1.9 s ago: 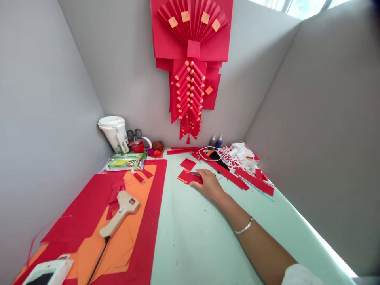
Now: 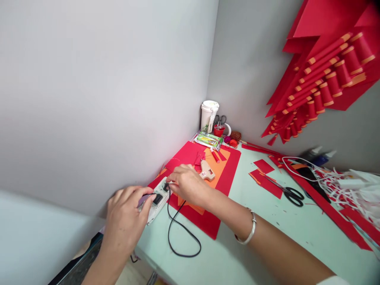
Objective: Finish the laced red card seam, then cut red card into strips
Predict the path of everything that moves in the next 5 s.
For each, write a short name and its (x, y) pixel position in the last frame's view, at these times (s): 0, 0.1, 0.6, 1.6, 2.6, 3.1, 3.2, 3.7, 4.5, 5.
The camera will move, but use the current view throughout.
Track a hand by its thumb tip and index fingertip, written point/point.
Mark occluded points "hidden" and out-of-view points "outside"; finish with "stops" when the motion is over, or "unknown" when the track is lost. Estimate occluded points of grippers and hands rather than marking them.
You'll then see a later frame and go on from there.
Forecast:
beige hot glue gun with black cord: (206, 171) (206, 171) (206, 171) (206, 171) (210, 167) outside outside outside outside outside
crumpled red paper scrap: (199, 158) (199, 158) (199, 158) (199, 158) (203, 158) outside outside outside outside outside
left hand: (153, 195)/(153, 193) (155, 194)/(155, 194) (157, 193)/(155, 196) (189, 217)/(187, 208) (191, 216)/(190, 210) unknown
right hand: (169, 185)/(167, 185) (169, 184)/(165, 187) (166, 183)/(164, 190) (219, 180)/(211, 178) (222, 183)/(207, 176) outside outside outside outside (242, 178)/(238, 172)

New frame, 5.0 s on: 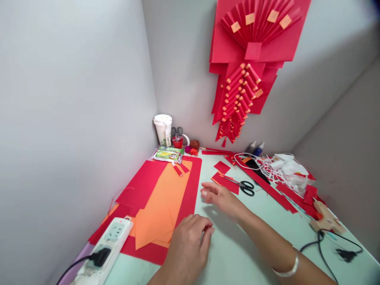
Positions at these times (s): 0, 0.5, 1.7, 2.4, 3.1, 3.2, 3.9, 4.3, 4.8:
small red card rectangle: (142, 184) (142, 184) (142, 184) (142, 184) (141, 184) (138, 188) (169, 168) (184, 162) (188, 167)
left hand: (207, 228)/(213, 233) (202, 238)/(208, 233) (183, 207)/(183, 199) (175, 208)/(180, 199) (185, 211)/(183, 206) (185, 211)/(183, 206) (187, 211)/(185, 205) (175, 186)/(171, 187) (171, 182)/(169, 182)
right hand: (203, 193)/(200, 187) (176, 173)/(180, 171) (200, 173)/(201, 175) (201, 172)/(201, 172) (160, 163)/(159, 166) (157, 165)/(157, 167) (184, 159)/(186, 162) (201, 152)/(204, 156) (202, 156)/(204, 160)

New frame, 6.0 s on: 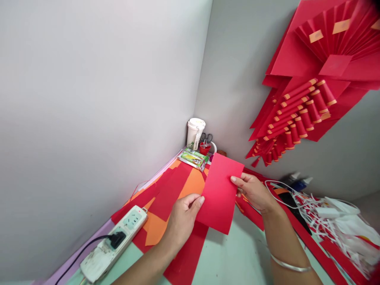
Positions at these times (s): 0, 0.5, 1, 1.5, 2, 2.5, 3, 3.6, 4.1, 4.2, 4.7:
small red card rectangle: (220, 192) (224, 187) (277, 193) (262, 193) (251, 189) (253, 187) (255, 166) (210, 178) (223, 165) (215, 168) (181, 185)
left hand: (205, 198)/(201, 212) (214, 207)/(217, 205) (204, 196)/(200, 197) (230, 238)/(223, 195) (209, 207)/(214, 203) (214, 213)/(214, 191) (216, 211)/(212, 219) (205, 200)/(208, 223) (219, 229)/(221, 234) (220, 228)/(223, 233) (199, 203)/(197, 186)
right hand: (232, 177)/(230, 181) (234, 174)/(231, 175) (279, 170)/(270, 177) (266, 173)/(257, 178) (251, 170)/(251, 178) (254, 167)/(253, 175) (257, 174)/(263, 172) (226, 179)/(223, 177) (231, 174)/(229, 174) (222, 176)/(222, 178) (211, 180)/(210, 178)

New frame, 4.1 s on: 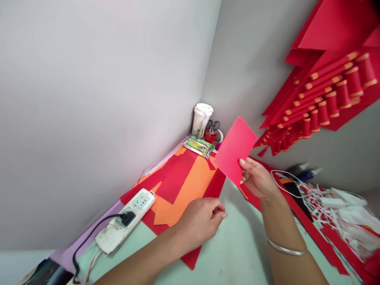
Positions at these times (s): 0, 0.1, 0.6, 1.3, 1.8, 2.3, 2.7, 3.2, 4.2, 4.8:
small red card rectangle: (236, 150) (226, 153) (187, 173) stops
large red card sheet: (213, 190) (213, 190) (213, 190) (213, 190) (204, 210) (204, 205) (200, 197) (216, 205) hidden hidden
red card strip: hidden hidden hidden hidden hidden hidden hidden hidden (218, 243) (233, 212)
left hand: (225, 213)/(227, 217) (226, 212)/(229, 216) (205, 188)/(202, 171) (200, 192)/(196, 174) (190, 185)/(200, 176) (197, 192)/(197, 181) (194, 187)/(198, 183) (188, 191)/(197, 179) (238, 231)/(223, 205) (251, 194)/(247, 185)
right hand: (240, 161)/(237, 161) (230, 163)/(228, 165) (216, 167)/(215, 165) (234, 179)/(234, 179) (209, 189)/(208, 191) (208, 188)/(207, 189) (203, 187)/(200, 188) (234, 188)/(228, 191) unknown

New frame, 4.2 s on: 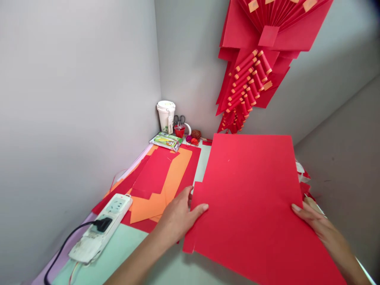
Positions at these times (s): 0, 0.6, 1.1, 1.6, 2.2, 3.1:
large red card sheet: hidden hidden (258, 215) (210, 214) (210, 214) (208, 207)
red card strip: (193, 218) (204, 190) hidden hidden hidden hidden
left hand: (205, 202)/(195, 188) (215, 171)/(212, 166) (222, 156)/(218, 164) (193, 186)/(196, 190) (192, 187)/(195, 191) unknown

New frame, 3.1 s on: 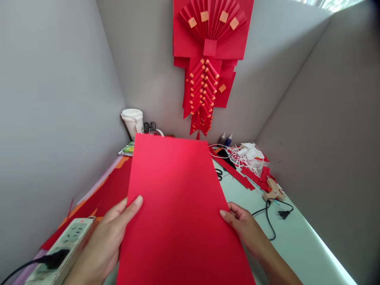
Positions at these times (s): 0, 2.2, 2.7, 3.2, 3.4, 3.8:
black-handled scissors: (218, 174) (218, 174) (218, 174) (204, 165) (205, 159) (203, 180)
large red card sheet: (178, 210) hidden hidden hidden (176, 224) (184, 223)
right hand: (221, 208)/(216, 209) (207, 176)/(207, 168) (201, 170)/(202, 164) (205, 168)/(206, 164) (211, 163)/(212, 160) (221, 175)/(219, 171)

